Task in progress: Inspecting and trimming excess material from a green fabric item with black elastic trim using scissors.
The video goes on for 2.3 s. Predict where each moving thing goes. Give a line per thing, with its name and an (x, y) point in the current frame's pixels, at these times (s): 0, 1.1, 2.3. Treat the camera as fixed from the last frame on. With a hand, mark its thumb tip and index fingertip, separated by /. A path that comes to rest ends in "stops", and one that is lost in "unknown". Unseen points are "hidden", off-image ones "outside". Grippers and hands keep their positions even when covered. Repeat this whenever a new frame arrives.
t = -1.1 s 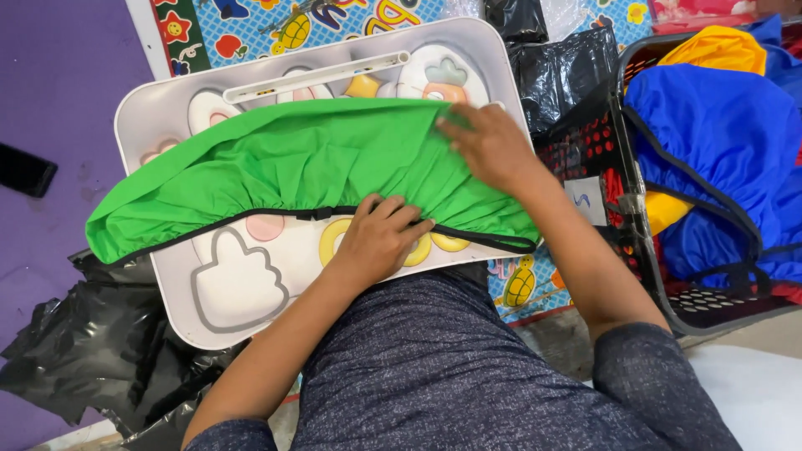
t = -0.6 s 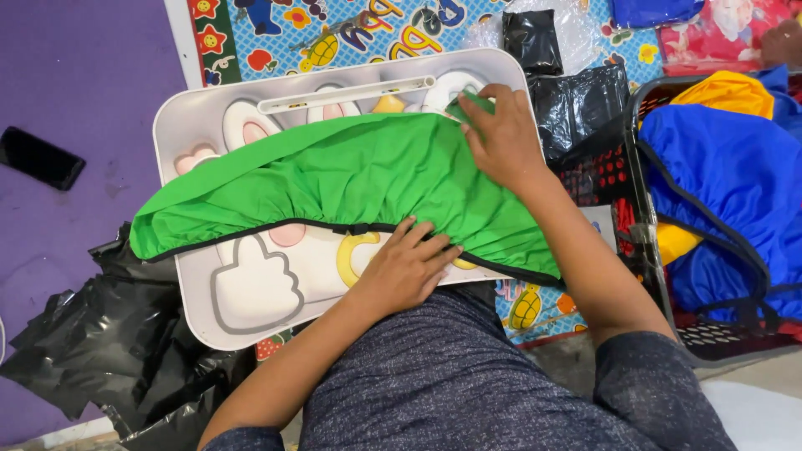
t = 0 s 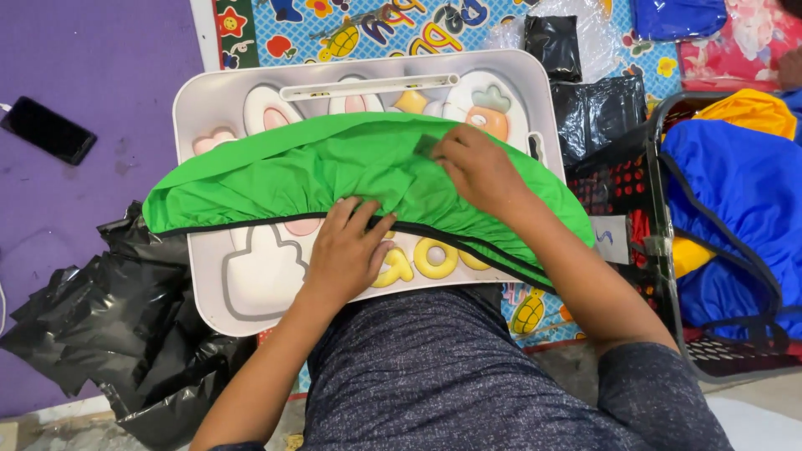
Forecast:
green fabric cover with black elastic trim: (370, 172) (379, 170) (387, 177)
small dark green piece of tape: (429, 147) (363, 81) (264, 107)
left hand: (393, 238)/(395, 215) (403, 258)/(407, 221) (319, 221)/(297, 197)
right hand: (440, 163)/(434, 155) (377, 97)/(370, 91) (284, 107)/(279, 111)

